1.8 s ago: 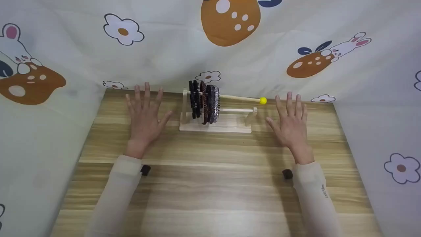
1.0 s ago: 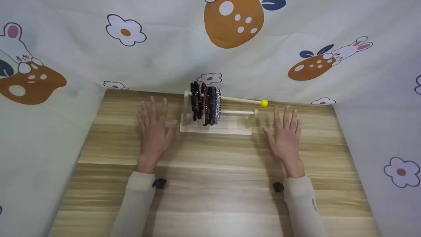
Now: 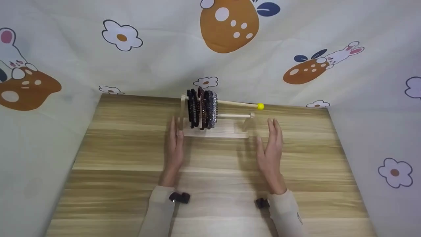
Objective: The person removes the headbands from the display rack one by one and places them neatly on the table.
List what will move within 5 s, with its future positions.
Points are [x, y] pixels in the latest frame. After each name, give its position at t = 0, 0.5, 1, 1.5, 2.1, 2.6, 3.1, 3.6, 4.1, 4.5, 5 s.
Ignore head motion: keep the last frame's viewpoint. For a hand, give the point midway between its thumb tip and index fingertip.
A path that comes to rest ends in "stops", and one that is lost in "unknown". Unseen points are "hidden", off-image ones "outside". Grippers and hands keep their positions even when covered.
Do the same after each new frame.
silver rhinestone headband: [214, 110] [214, 110] [214, 110] [214, 110] [214, 110] [214, 110] [215, 108] [217, 108] [221, 107] [222, 106] [226, 106]
right hand: [262, 128] [256, 127] [244, 123] [228, 120] [216, 117] [212, 116] [211, 118] [215, 118] [219, 117] [221, 117] [226, 115]

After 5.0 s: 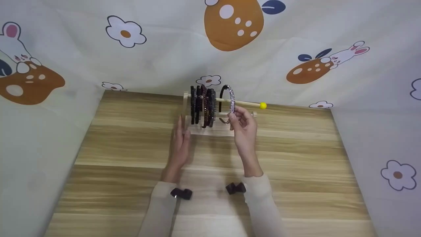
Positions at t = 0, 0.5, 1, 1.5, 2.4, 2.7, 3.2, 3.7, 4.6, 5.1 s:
silver rhinestone headband: [228, 104] [231, 104] [233, 103] [239, 101] [246, 101] [251, 101] [259, 101] [265, 103] [274, 105] [280, 106]
right hand: [228, 114] [231, 113] [235, 113] [241, 111] [249, 112] [254, 111] [262, 111] [269, 113] [278, 114] [279, 116]

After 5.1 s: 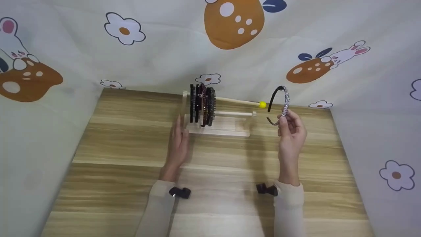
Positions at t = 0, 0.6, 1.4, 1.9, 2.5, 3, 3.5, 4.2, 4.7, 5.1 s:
silver rhinestone headband: [280, 105] [279, 113] [280, 119] [272, 126] [270, 125] [269, 124] [266, 124] stops
right hand: [279, 115] [276, 126] [281, 133] [277, 135] [273, 140] [272, 141] [268, 138] stops

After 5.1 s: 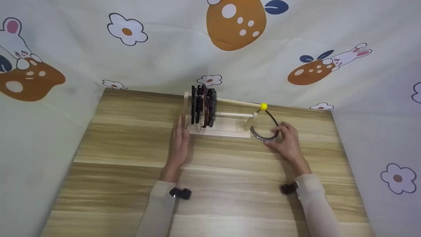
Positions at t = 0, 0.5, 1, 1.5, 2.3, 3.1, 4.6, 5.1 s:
right hand: [267, 139] [272, 131] [272, 129] [259, 131] [236, 131] [213, 130] [210, 115] [211, 115]

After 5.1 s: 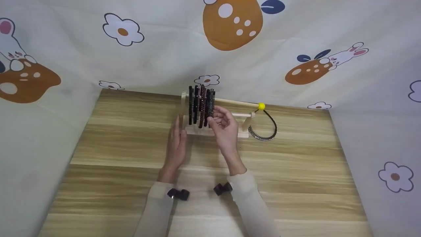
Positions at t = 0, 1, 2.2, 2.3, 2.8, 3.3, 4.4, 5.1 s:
dark gray studded headband: [212, 107] [216, 106] [224, 102] [225, 101] [228, 101] [231, 101] [245, 99] [254, 98]
right hand: [208, 115] [214, 113] [225, 110] [226, 110] [229, 109] [232, 110] [247, 109] [257, 108]

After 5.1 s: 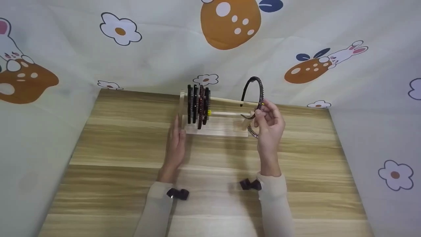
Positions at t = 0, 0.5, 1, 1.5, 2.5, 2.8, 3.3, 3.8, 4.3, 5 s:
dark gray studded headband: [253, 97] [260, 97] [269, 97] [273, 101] [272, 111] [274, 115] [281, 117] [285, 118] [287, 124] [291, 124]
right hand: [256, 107] [263, 106] [272, 107] [274, 111] [273, 124] [274, 128] [283, 131] [288, 132] [290, 138] [294, 140]

